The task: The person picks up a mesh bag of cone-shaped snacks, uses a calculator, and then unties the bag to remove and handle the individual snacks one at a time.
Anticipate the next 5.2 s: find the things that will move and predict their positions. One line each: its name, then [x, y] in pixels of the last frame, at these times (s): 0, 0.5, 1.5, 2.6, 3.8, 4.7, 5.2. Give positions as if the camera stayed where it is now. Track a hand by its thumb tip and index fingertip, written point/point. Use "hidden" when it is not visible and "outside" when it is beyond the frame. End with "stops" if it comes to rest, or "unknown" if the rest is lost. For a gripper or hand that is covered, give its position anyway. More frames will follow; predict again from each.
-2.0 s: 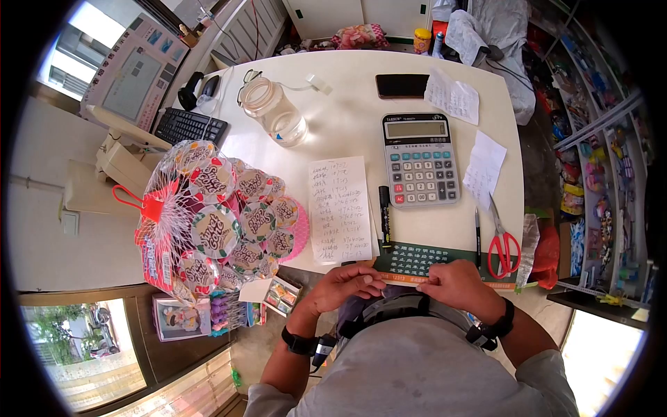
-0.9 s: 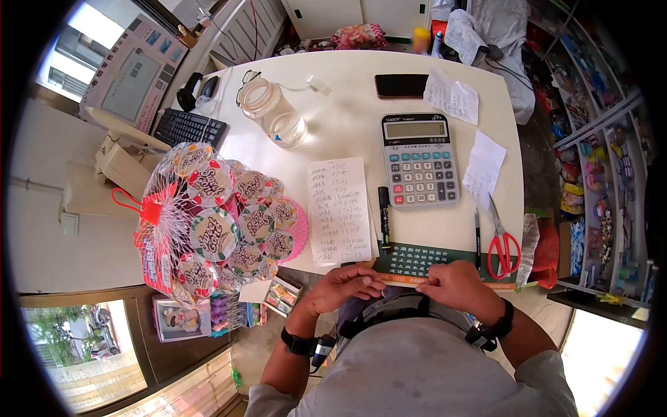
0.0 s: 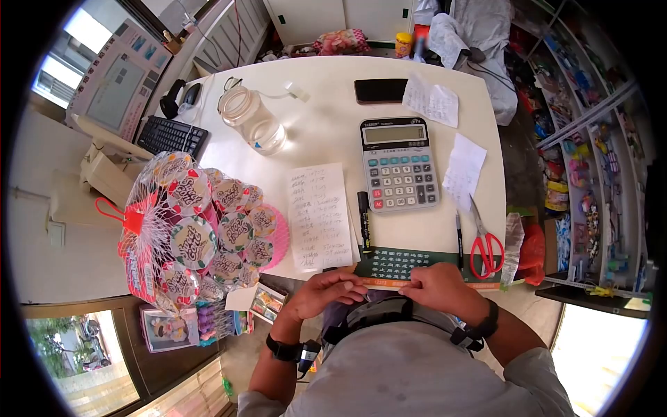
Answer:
red plastic loop clip: [123, 216] [123, 216] [123, 216] [123, 216] [123, 216] [123, 216] [120, 199]
left hand: [348, 284]/[360, 281] [348, 283]/[360, 281] [348, 284]/[360, 281] [349, 285]/[361, 283] [349, 283]/[360, 282] [293, 390]/[296, 359] [175, 274]/[131, 234]

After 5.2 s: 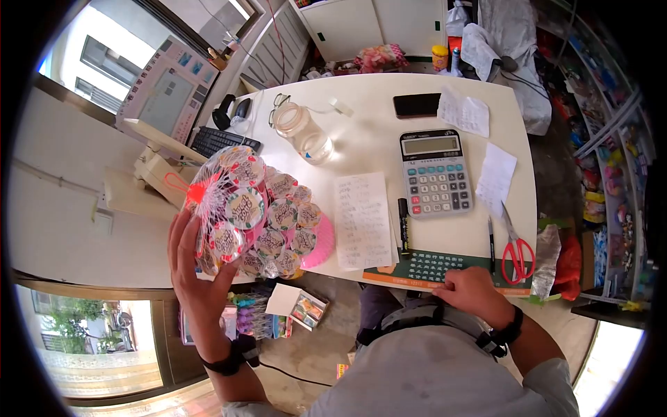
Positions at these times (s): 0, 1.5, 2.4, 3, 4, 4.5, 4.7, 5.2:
mesh bag of cone snacks on a pink stand: [253, 214] [246, 193] [249, 208] [253, 208] [256, 202] [246, 214] [252, 216] [243, 214]
red plastic loop clip: [188, 189] hidden [198, 175] [195, 177] [196, 175] [176, 182] stops
handwritten paper list: [364, 220] [364, 220] [364, 220] [362, 217] [333, 245] stops
left hand: [231, 255]/[197, 216] [190, 189]/[176, 178] [197, 251]/[185, 224] [203, 253]/[186, 225] [196, 211]/[187, 188] [174, 195]/[173, 182] [179, 197]/[175, 181] [172, 186]/[164, 154]
right hand: [437, 292]/[453, 291] [438, 289]/[453, 289] [437, 293]/[452, 290] [354, 294]/[344, 274] [298, 220]/[287, 204] [178, 187]/[172, 160] [189, 198]/[191, 179] [186, 198]/[183, 183]

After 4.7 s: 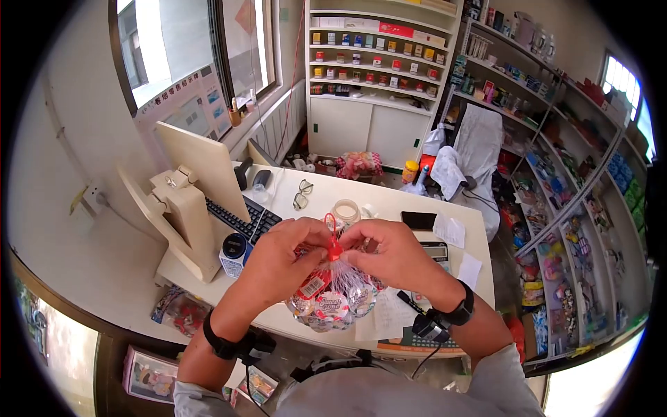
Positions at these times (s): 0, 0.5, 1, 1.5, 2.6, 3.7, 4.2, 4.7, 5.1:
mesh bag of cone snacks on a pink stand: [331, 286] [326, 279] [331, 281] [323, 282] [336, 274] [339, 272] [341, 268] stops
left hand: [323, 255]/[324, 240] [325, 244]/[328, 213] [331, 245]/[329, 240] [327, 236]/[322, 231] [330, 243]/[335, 235] [336, 252]/[345, 243] [337, 245]/[346, 237] [341, 245]/[347, 238] [336, 238]/[339, 233]
right hand: [346, 260]/[345, 245] [339, 258]/[344, 245] [346, 244]/[345, 238] [327, 254]/[341, 241] [340, 257]/[351, 251] [348, 259]/[344, 248] [351, 256]/[346, 248] [350, 253]/[347, 246] [346, 252]/[342, 243]

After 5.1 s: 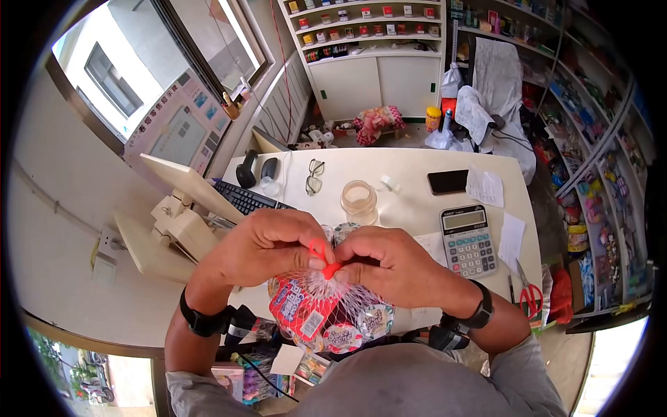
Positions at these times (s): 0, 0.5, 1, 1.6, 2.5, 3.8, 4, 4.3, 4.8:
mesh bag of cone snacks on a pink stand: [330, 300] [333, 296] [340, 298] [343, 297] [334, 302] [341, 301] [340, 301] [341, 300] [345, 289]
red plastic loop clip: [326, 263] [326, 254] [317, 252] [321, 254] [319, 261] [337, 271] [339, 266] [334, 280] [444, 273]
left hand: [321, 269]/[324, 260] [318, 267]/[325, 249] [319, 277]/[317, 266] [319, 277]/[315, 269] [314, 264]/[311, 250] [324, 292]/[326, 279] [324, 292]/[328, 280] [324, 291]/[326, 282] [313, 268]/[310, 267]
right hand: [341, 279]/[336, 265] [338, 273]/[335, 262] [335, 271]/[332, 258] [320, 259]/[330, 253] [334, 284]/[341, 276] [341, 278]/[344, 273] [347, 258]/[346, 266] [335, 262]/[335, 275] [454, 238]/[450, 257]

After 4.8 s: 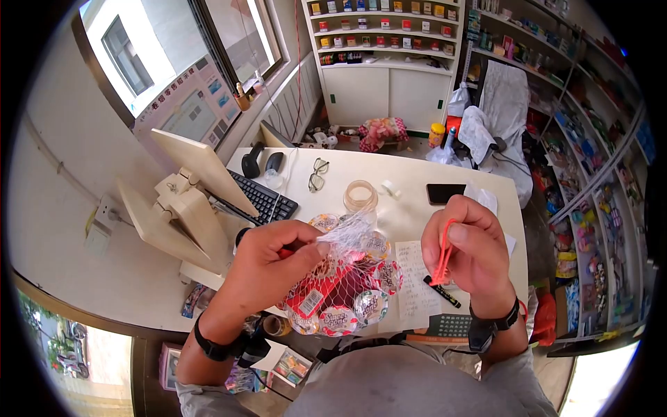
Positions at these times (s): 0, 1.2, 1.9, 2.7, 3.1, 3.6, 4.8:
mesh bag of cone snacks on a pink stand: [340, 281] [319, 278] [319, 278] [319, 278] [319, 278] [319, 278] [333, 274]
red plastic loop clip: [444, 255] [464, 308] [485, 324] [481, 321] [481, 318] [454, 284] [390, 213]
left hand: [323, 247]/[319, 247] [415, 319]/[432, 315] [495, 323]/[494, 310] [485, 324]/[483, 319] [488, 317]/[487, 315] [455, 284]/[456, 288] [318, 318]/[310, 296]
right hand: [454, 224]/[449, 242] [473, 291]/[467, 300] [509, 318]/[507, 315] [504, 315]/[502, 310] [503, 315]/[500, 306] [493, 308]/[486, 306] [433, 291]/[430, 279]

